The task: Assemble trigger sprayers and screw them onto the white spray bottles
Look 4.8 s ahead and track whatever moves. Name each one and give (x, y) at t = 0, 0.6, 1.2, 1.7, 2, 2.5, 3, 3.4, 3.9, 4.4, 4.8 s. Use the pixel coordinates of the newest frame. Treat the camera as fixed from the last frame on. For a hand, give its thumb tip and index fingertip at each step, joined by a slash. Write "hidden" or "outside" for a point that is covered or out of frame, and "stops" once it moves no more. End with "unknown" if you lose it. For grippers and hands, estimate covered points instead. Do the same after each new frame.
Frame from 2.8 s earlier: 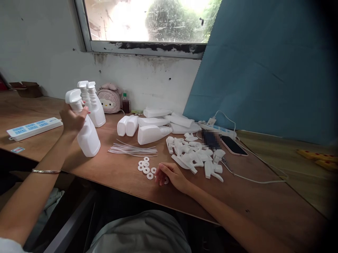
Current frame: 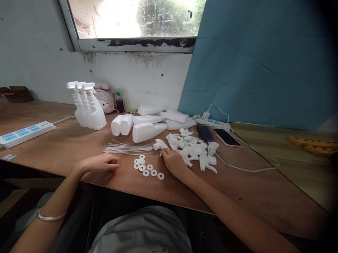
white trigger sprayer head: (160, 145) (160, 145) (161, 144) (154, 146) (145, 157) (143, 167) (144, 166) (141, 169) (144, 166) (144, 165) (146, 164)
white ring washer: hidden (136, 161) (134, 161) (130, 151) (136, 149) (142, 158) (142, 158) (143, 159) (142, 159) hidden hidden
left hand: (120, 166)/(114, 171) (140, 167)/(140, 161) (136, 164)/(136, 162) (132, 155)/(134, 154) (135, 151)/(139, 150) (143, 163)/(142, 164) (142, 163)/(142, 165) (142, 162)/(140, 163) (141, 163)/(140, 162) (143, 162)/(138, 163) (143, 164)/(143, 164)
right hand: (165, 155)/(161, 154) (165, 153)/(163, 153) (166, 148)/(167, 151) (166, 151)/(162, 153) (161, 159)/(158, 161) (157, 166)/(153, 166) (157, 163)/(153, 163) stops

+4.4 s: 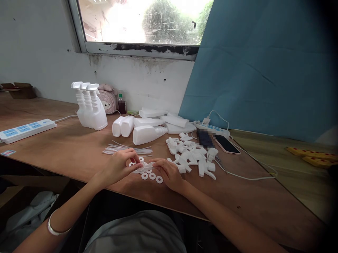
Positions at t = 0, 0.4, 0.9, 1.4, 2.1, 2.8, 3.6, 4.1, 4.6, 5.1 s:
white trigger sprayer head: (144, 167) (146, 167) (147, 165) (146, 162) (150, 169) (149, 174) stops
left hand: (143, 164)/(137, 165) (142, 166)/(142, 166) (142, 162)/(140, 164) (144, 166)/(142, 163) (153, 182)/(151, 164) (153, 191)/(146, 165) (153, 184)/(146, 167) (152, 183)/(148, 171) (153, 184)/(149, 171) (154, 184)/(150, 173)
right hand: (158, 167)/(154, 167) (158, 167)/(153, 168) (159, 166)/(155, 167) (159, 165)/(157, 164) (148, 178)/(153, 164) (146, 187)/(153, 167) (145, 186)/(150, 169) (145, 189)/(150, 173) (144, 185)/(149, 172) (147, 181)/(149, 172)

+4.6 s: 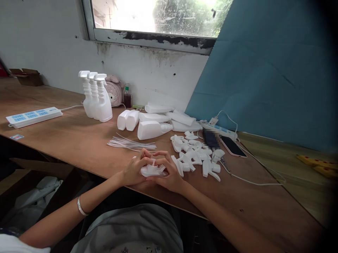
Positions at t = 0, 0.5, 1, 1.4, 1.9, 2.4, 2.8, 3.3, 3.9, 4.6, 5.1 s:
white trigger sprayer head: (153, 170) (152, 170) (153, 169) (154, 167) (153, 165) (154, 163) (154, 162) (155, 160) (154, 162) (149, 168) (150, 168)
thin white dip tube: hidden hidden hidden hidden hidden hidden hidden hidden hidden (122, 124) (128, 124)
left hand: (157, 180)/(154, 166) (158, 179)/(154, 169) (155, 176)/(154, 166) (155, 173)/(153, 163) (155, 169)/(154, 163) (154, 170)/(154, 165) (155, 169)/(154, 162) (134, 144)/(137, 144) (120, 143)/(118, 148) (146, 151)/(142, 151) (148, 154)/(144, 154)
right hand: (148, 180)/(154, 168) (151, 176)/(154, 168) (152, 174)/(155, 168) (157, 168)/(156, 157) (157, 168)/(152, 159) (156, 167)/(155, 161) (155, 166)/(155, 161) (153, 166)/(157, 158) (151, 168)/(156, 160) (148, 178)/(150, 165) (148, 176)/(150, 162)

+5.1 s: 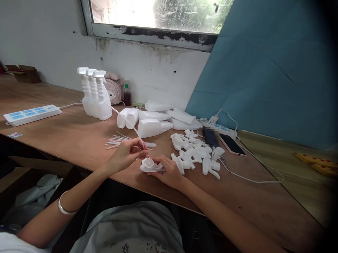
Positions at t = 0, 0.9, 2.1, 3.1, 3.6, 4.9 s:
white trigger sprayer head: (150, 166) (152, 167) (154, 160) (170, 147) (173, 147) (170, 150)
thin white dip tube: (128, 122) (131, 125) (155, 127) (160, 113) (159, 111) (155, 117)
white plastic bottle body: (122, 118) (122, 118) (122, 118) (110, 100) hidden (111, 109)
left hand: (149, 152)/(144, 152) (152, 158)/(147, 155) (124, 111)/(122, 108) (103, 102)/(95, 95) unknown
right hand: (149, 174)/(150, 160) (149, 174)/(151, 161) (152, 165)/(159, 158) (167, 151)/(179, 139) (171, 150)/(184, 137) (170, 153)/(180, 138)

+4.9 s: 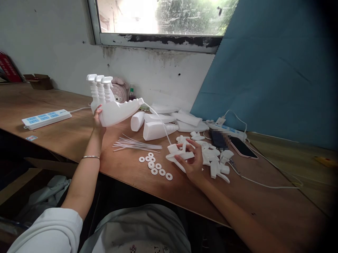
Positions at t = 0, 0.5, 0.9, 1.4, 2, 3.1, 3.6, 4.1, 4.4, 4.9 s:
white trigger sprayer head: (177, 153) (189, 144) (182, 146) (184, 151) (185, 155) (187, 154) (185, 155) (184, 156) (177, 160) (181, 158)
thin white dip tube: (161, 119) (176, 129) (167, 136) hidden hidden hidden hidden hidden hidden hidden
white plastic bottle body: (118, 112) (121, 117) (131, 124) (143, 133) (146, 135) (148, 130) (147, 129) (146, 129) (143, 133) (146, 129)
left hand: (101, 108)/(102, 106) (105, 110)/(106, 105) (118, 114)/(120, 108) (131, 120)/(134, 116) (135, 120)/(134, 119) (134, 122)/(133, 116) (132, 121)/(130, 117) (127, 116)/(125, 118) (126, 114)/(126, 117) (130, 118)/(126, 116)
right hand: (177, 155)/(187, 140) (198, 140)/(204, 132) (186, 144)/(183, 138) (176, 155)/(177, 148) (176, 155)/(180, 147) (179, 151)/(180, 149) (178, 152)/(178, 149) (177, 154)/(177, 150) (168, 165)/(166, 162) (171, 162)/(168, 158)

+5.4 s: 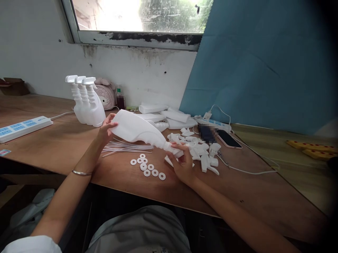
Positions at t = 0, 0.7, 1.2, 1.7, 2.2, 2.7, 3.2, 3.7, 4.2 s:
left hand: (118, 123)/(116, 118) (115, 121)/(112, 118) (117, 122)/(115, 116) (120, 122)/(119, 114) (111, 117)/(113, 119) (117, 120)/(116, 116) (118, 123)/(114, 118) (121, 125)/(115, 118) (111, 116)/(114, 117)

